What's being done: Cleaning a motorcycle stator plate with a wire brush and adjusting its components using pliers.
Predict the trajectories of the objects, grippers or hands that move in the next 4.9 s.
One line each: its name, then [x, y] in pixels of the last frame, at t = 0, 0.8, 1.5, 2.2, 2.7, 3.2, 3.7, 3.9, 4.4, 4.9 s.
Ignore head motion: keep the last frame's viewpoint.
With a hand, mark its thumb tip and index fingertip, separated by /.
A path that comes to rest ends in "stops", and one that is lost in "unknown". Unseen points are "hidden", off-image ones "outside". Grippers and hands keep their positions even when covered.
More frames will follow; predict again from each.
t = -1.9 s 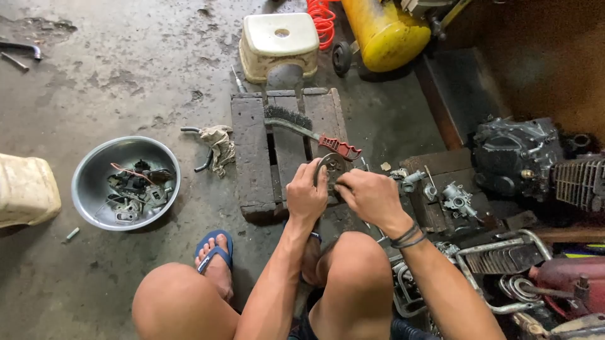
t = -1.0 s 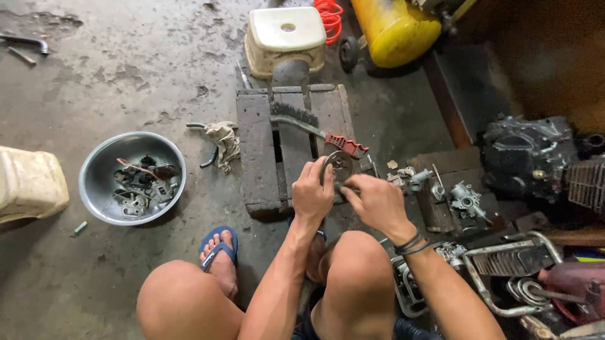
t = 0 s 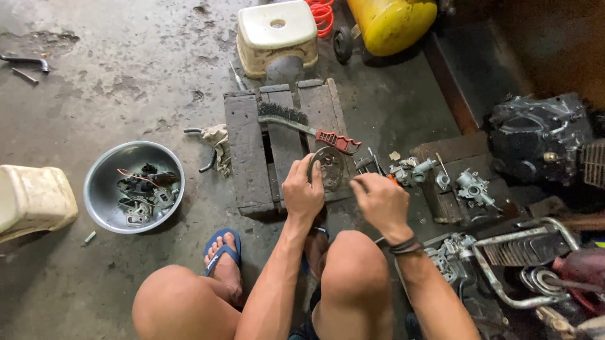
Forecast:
round metal stator plate: [327, 169] [326, 168] [324, 167] [324, 167] [323, 166] [323, 167] [305, 159] [298, 158] [299, 167] [298, 168]
small thin metal tool: [357, 181] [352, 185] [348, 189] [341, 191] [350, 183] [356, 170] [349, 167] [345, 172] hidden hidden
left hand: [316, 162]/[316, 156] [314, 160]/[314, 155] [314, 157]/[313, 153] [314, 156]/[312, 153] [313, 155]/[312, 152] [313, 157]/[311, 152] [285, 156]/[288, 147] [266, 155]/[279, 148] [264, 157]/[281, 148] [256, 157]/[279, 149]
right hand: [352, 184]/[354, 181] [347, 189]/[348, 187] [345, 189]/[346, 187] [342, 191]/[343, 190] [343, 186]/[345, 184] [352, 174]/[354, 174] [350, 170]/[351, 166] [342, 178]/[342, 170] [331, 148]/[336, 130] [332, 146]/[341, 130]

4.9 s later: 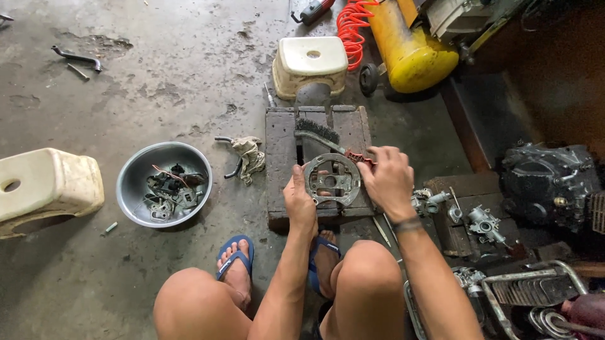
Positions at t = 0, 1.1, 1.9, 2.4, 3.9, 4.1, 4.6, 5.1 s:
round metal stator plate: [331, 179] [348, 191] stops
small thin metal tool: hidden hidden [368, 183] [347, 181] [348, 181] [352, 182] hidden hidden
left hand: [296, 165]/[315, 161] [341, 187]/[326, 161] [337, 186]/[334, 182] [338, 191]/[332, 184] stops
right hand: [360, 165]/[370, 152] [365, 185]/[366, 180] [369, 186]/[371, 180] [350, 186]/[353, 183] [354, 186]/[357, 186] [358, 188]/[364, 188] [360, 190]/[368, 192] [362, 189]/[370, 193]

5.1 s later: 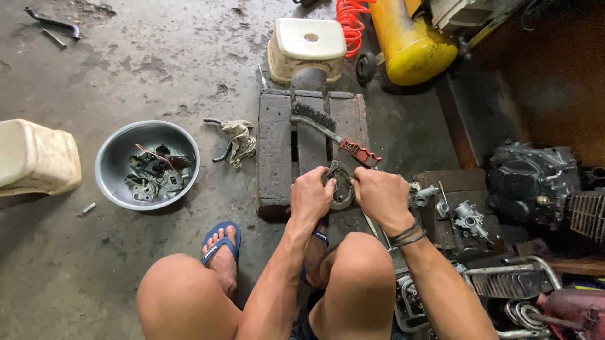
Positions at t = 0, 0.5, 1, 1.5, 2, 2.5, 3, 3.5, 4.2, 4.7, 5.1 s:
round metal stator plate: [339, 184] [339, 185] [355, 175] [358, 175] [361, 174] [364, 173] [361, 173] stops
small thin metal tool: hidden hidden [374, 174] [373, 174] hidden hidden hidden hidden hidden [363, 182] [365, 178]
left hand: [333, 181]/[328, 171] [333, 182]/[328, 172] [349, 157]/[351, 160] [356, 161]/[360, 156] [353, 162]/[358, 156] [359, 160]/[361, 157] [353, 162]/[358, 158] [349, 165]/[357, 161] stops
right hand: [356, 180]/[364, 184] [353, 176]/[358, 179] [378, 181]/[381, 175] [370, 178]/[374, 176] [364, 185]/[370, 184] [366, 186]/[372, 187] [364, 184]/[367, 181] [365, 183]/[364, 177] [367, 180]/[368, 175] [365, 188]/[366, 184] [372, 176]/[373, 173]

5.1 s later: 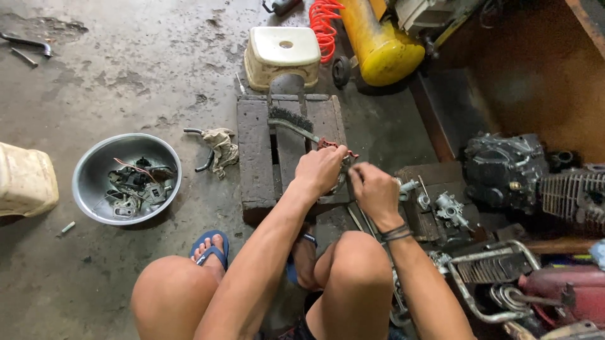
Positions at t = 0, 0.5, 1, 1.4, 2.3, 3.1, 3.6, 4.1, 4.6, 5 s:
small thin metal tool: [346, 175] [348, 170] [350, 167] hidden hidden [352, 185] [345, 161] [349, 164] [352, 161] [354, 160]
right hand: [352, 172]/[353, 170] [352, 175]/[356, 173] [355, 175]/[359, 176] [352, 178]/[356, 178] [362, 174]/[365, 175] [355, 180]/[360, 180] [347, 166]/[350, 164] [351, 171]/[357, 171] [356, 168]/[361, 171] [359, 167]/[365, 169]

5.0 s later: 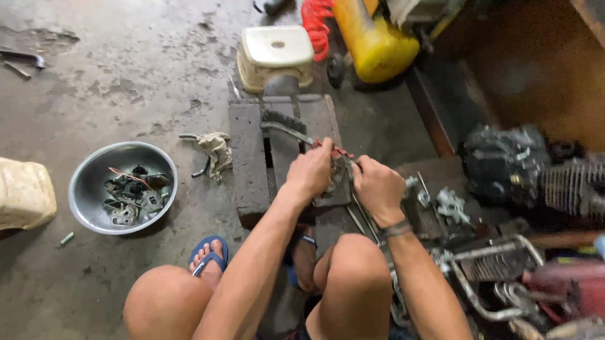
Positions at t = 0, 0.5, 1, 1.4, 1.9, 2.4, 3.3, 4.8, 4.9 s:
round metal stator plate: [337, 172] [337, 164] [339, 164] [336, 165] [336, 165] [328, 157] [337, 138] [295, 162] [292, 163]
small thin metal tool: [350, 161] [347, 169] [348, 173] [349, 176] [349, 176] [349, 175] hidden [336, 166] [341, 163]
left hand: [323, 168]/[327, 153] [333, 161]/[331, 151] [332, 161]/[330, 154] [331, 161]/[328, 153] [331, 161]/[328, 153] [323, 152]/[315, 142] [323, 137]/[322, 127] [291, 162]/[287, 156] [284, 162]/[281, 158]
right hand: [355, 168]/[361, 169] [354, 174]/[358, 174] [345, 181]/[349, 183] [353, 179]/[356, 179] [352, 183]/[354, 181] [352, 179]/[353, 175] [359, 155]/[350, 150] [330, 176]/[341, 174] [337, 170]/[342, 170]

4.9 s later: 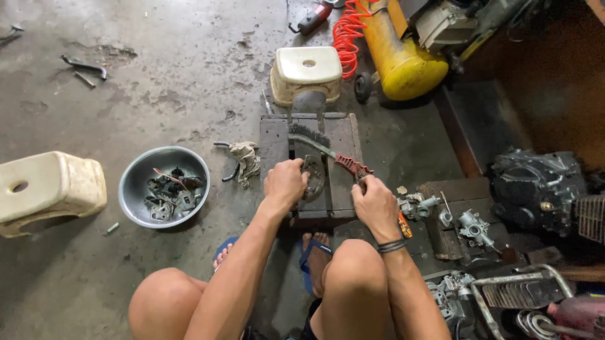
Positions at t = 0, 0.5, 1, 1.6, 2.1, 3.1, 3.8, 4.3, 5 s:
round metal stator plate: [313, 177] [315, 178] [317, 177] [318, 175] [318, 175] [308, 174] [359, 191] stops
red-handled wire brush: [331, 153] [331, 153] [331, 153] [331, 153] [331, 153] [327, 151] [417, 211] [412, 214] [397, 175]
small thin metal tool: [359, 179] [325, 172] hidden hidden hidden hidden [346, 145] stops
left hand: [306, 175]/[303, 171] [310, 174]/[306, 171] [310, 174]/[307, 170] [311, 174]/[308, 171] [311, 175]/[308, 172] [296, 168]/[298, 161] [359, 188]/[350, 167] [372, 212]/[352, 173] [368, 215]/[353, 175]
right hand: [355, 186]/[360, 186] [329, 176]/[330, 172] [322, 180]/[327, 182] [325, 177]/[329, 179] [326, 176]/[332, 179] [338, 170]/[344, 152] [407, 248]/[413, 224] [405, 250]/[404, 226] [403, 219]/[405, 195]

